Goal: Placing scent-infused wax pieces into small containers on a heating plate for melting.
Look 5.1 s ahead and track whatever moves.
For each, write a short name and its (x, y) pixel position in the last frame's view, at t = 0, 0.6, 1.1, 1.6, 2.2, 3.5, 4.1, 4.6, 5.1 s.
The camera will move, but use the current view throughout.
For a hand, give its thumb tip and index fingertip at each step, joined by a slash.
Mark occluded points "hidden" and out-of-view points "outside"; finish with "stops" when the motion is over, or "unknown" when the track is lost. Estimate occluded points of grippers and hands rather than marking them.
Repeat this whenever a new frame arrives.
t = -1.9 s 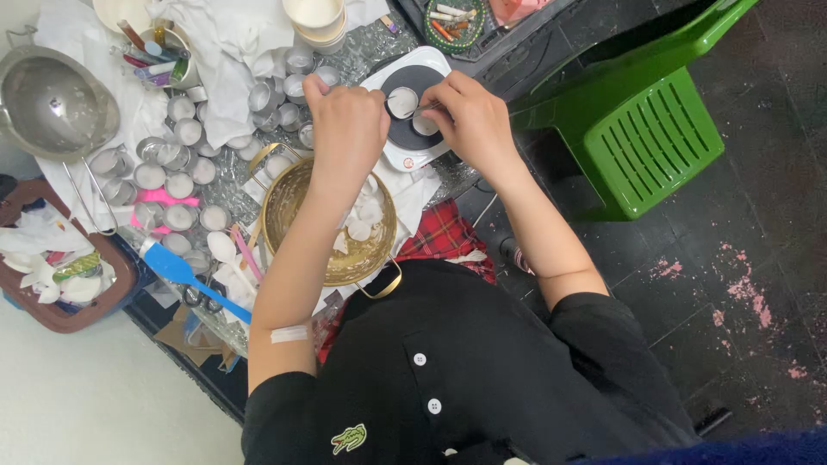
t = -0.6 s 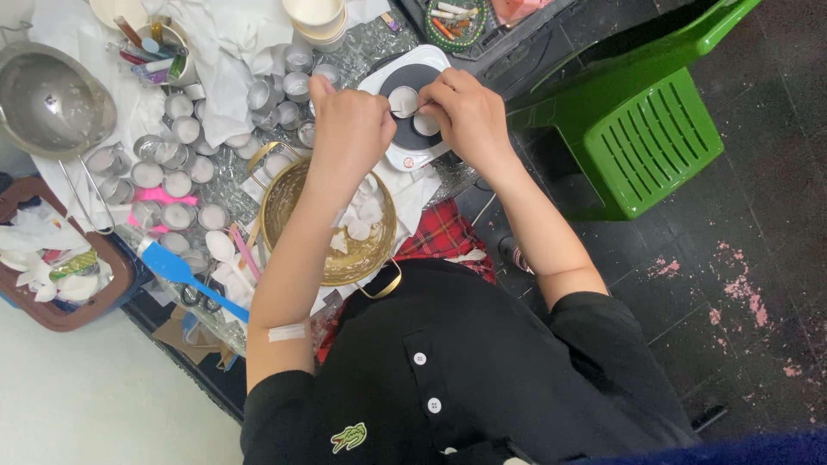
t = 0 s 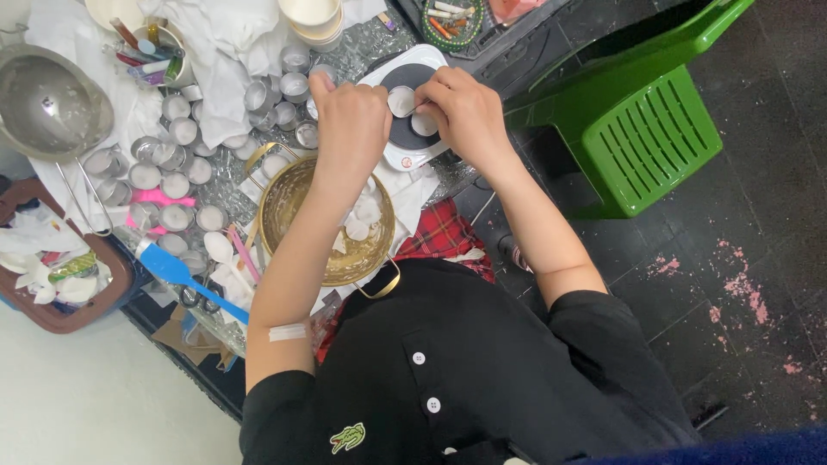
metal tweezers: (419, 108) (417, 108) (414, 110) (414, 111) (415, 104) (419, 98) (420, 89) (428, 88) (414, 141)
thin metal pick: (393, 103) (407, 102) hidden hidden (385, 107) (392, 90) (397, 95) (393, 103) (339, 181)
left hand: (382, 104)/(378, 114) (398, 111)/(391, 118) (379, 101)/(374, 114) (376, 105)/(369, 116) (375, 103)/(367, 117) (380, 99)/(375, 110) (386, 100)/(379, 113) (377, 117)/(374, 124) (333, 189)/(333, 176)
right hand: (424, 107)/(422, 101) (423, 107)/(422, 102) (420, 108)/(421, 102) (421, 107)/(425, 102) (423, 102)/(427, 96) (428, 90)/(428, 87) (428, 87)/(428, 75) (434, 90)/(435, 78) (429, 147)/(420, 137)

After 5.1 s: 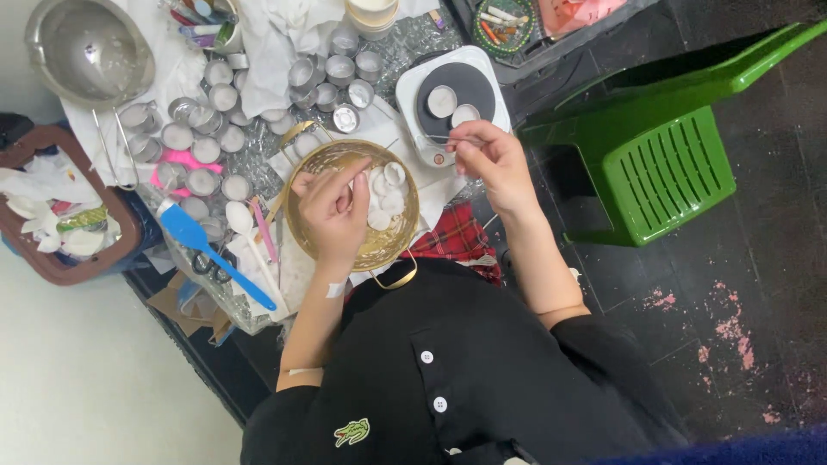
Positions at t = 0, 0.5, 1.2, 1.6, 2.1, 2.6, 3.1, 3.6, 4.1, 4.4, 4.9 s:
metal tweezers: (447, 139) (525, 124) (495, 129) (498, 130) (497, 131) (494, 131) stops
thin metal pick: (372, 168) (371, 175) (442, 132) (451, 133) (454, 135) (458, 137) (460, 135) (458, 134) (457, 135) (452, 133) (446, 129)
left hand: (364, 174)/(367, 161) (358, 192)/(358, 182) (425, 145)/(428, 140) (437, 145)/(435, 140) (443, 146)/(436, 154) (445, 147)/(437, 154) (449, 147)/(440, 155) (446, 146)/(437, 153) (444, 145)/(434, 154) (440, 141)/(432, 149) (431, 137)/(430, 140)
right hand: (461, 148)/(454, 137) (532, 131)/(535, 120) (500, 134)/(501, 124) (502, 136)/(502, 126) (500, 136)/(501, 126) (498, 137)/(498, 126) stops

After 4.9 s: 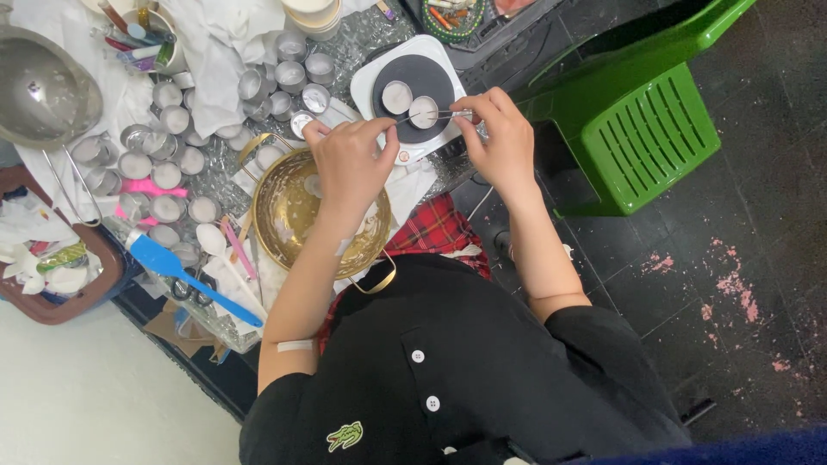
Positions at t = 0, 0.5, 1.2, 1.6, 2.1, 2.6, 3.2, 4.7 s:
metal tweezers: (452, 114) (384, 164) (368, 178) (372, 169) (376, 178) (377, 182) (375, 181) (468, 104)
thin metal pick: (407, 118) (350, 177) (337, 197) (344, 192) (349, 206) (332, 203) (329, 203) (312, 198)
tealight tin with wax: (424, 112) (428, 100) (428, 100) (428, 100) (428, 100) (428, 100) (428, 100) (438, 95)
left hand: (392, 128)/(392, 130) (340, 196)/(338, 186) (332, 210)/(328, 205) (333, 216)/(331, 207) (340, 224)/(334, 218) (328, 224)/(324, 214) (323, 229)/(318, 222) (308, 221)/(305, 213)
right hand: (458, 117)/(455, 107) (390, 171)/(383, 164) (373, 183)/(367, 180) (380, 172)/(375, 168) (380, 183)/(378, 173) (380, 187)/(384, 181) (378, 186)/(380, 178) (468, 110)/(469, 98)

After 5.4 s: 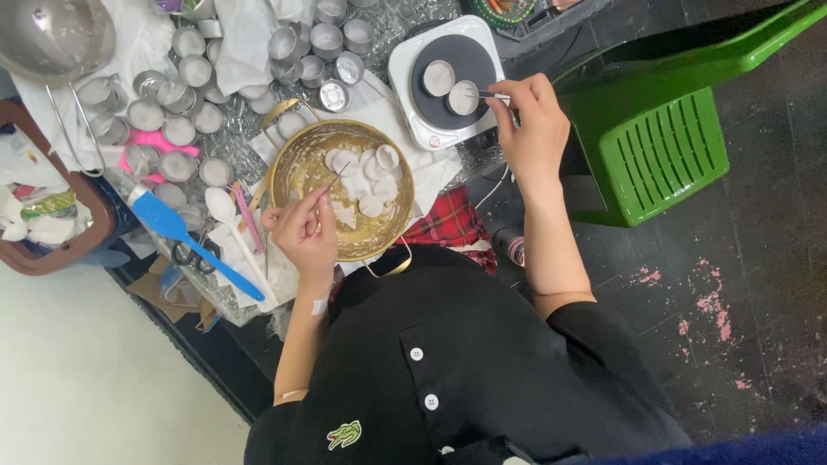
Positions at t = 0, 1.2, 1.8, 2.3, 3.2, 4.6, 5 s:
metal tweezers: (490, 96) (465, 86) (465, 88) (466, 89) (505, 99) (490, 114) (491, 114)
thin metal pick: (337, 176) (337, 178) (339, 179) (340, 178) (366, 177) (461, 106) (464, 106)
left hand: (326, 197)/(326, 189) (326, 197)/(326, 189) (328, 199)/(328, 190) (328, 200)/(327, 191) (353, 194)/(354, 185) (450, 114)/(441, 124) (454, 125)/(448, 131)
right hand: (488, 98)/(495, 89) (468, 89)/(473, 81) (465, 96)/(470, 86) (466, 97)/(471, 86) (504, 103)/(511, 94) (495, 114)/(500, 111) (495, 114)/(500, 110)

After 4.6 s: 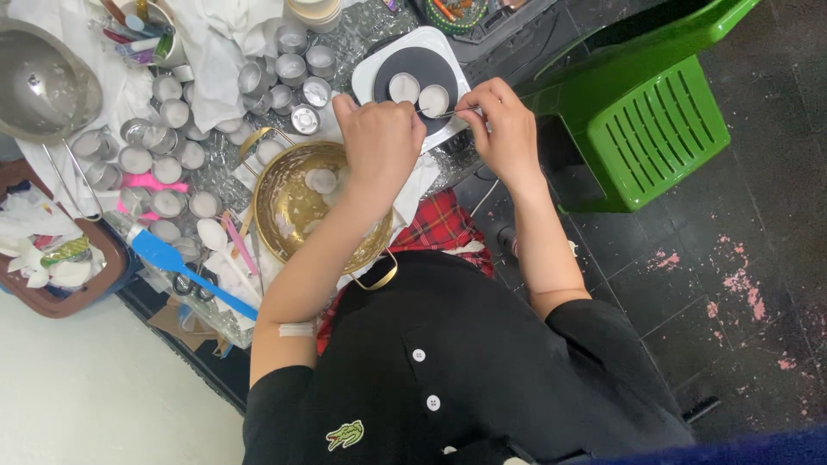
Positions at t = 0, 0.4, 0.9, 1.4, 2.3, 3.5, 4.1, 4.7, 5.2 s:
thin metal pick: (424, 108) (427, 108) (425, 109) (423, 100) (423, 96) (422, 87) (419, 90) (392, 80) (399, 93)
left hand: (415, 118)/(407, 129) (421, 127)/(416, 134) (416, 124)/(409, 138) (414, 114)/(408, 123) (416, 107)/(408, 117) (407, 80)/(403, 91) (410, 86)/(410, 96) (377, 82)/(379, 85) (386, 99)/(384, 104)

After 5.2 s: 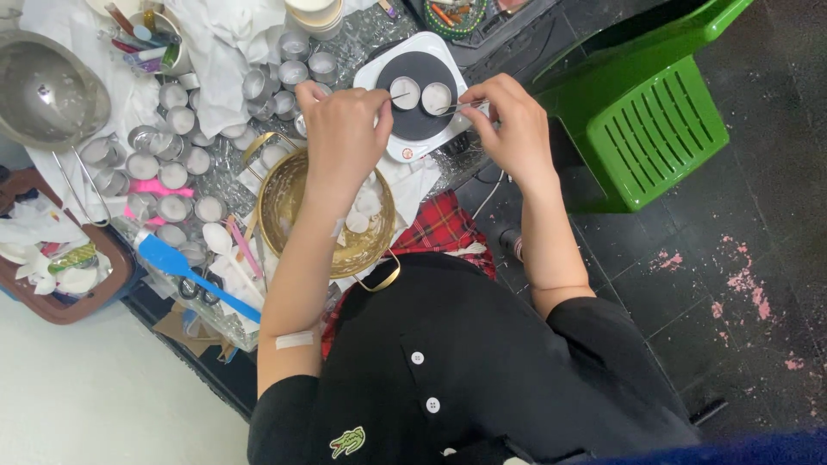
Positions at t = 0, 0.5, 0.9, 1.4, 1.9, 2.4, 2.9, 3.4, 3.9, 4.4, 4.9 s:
metal tweezers: (459, 107) (429, 103) (426, 104) stops
thin metal pick: (399, 96) (393, 94) (395, 90) (395, 89) (395, 95) (403, 96) (396, 93) (386, 96) (388, 94) (390, 110) (399, 90)
left hand: (387, 102)/(385, 107) (381, 105)/(377, 116) (383, 100)/(378, 112) (384, 99)/(379, 112) (384, 102)/(378, 115) (393, 105)/(387, 118) (384, 102)/(381, 114) (374, 104)/(371, 113) (378, 102)/(371, 115) (382, 117)/(373, 126) (388, 98)/(382, 109)
right hand: (463, 111)/(467, 99) (433, 104)/(438, 94) (430, 104)/(432, 98) stops

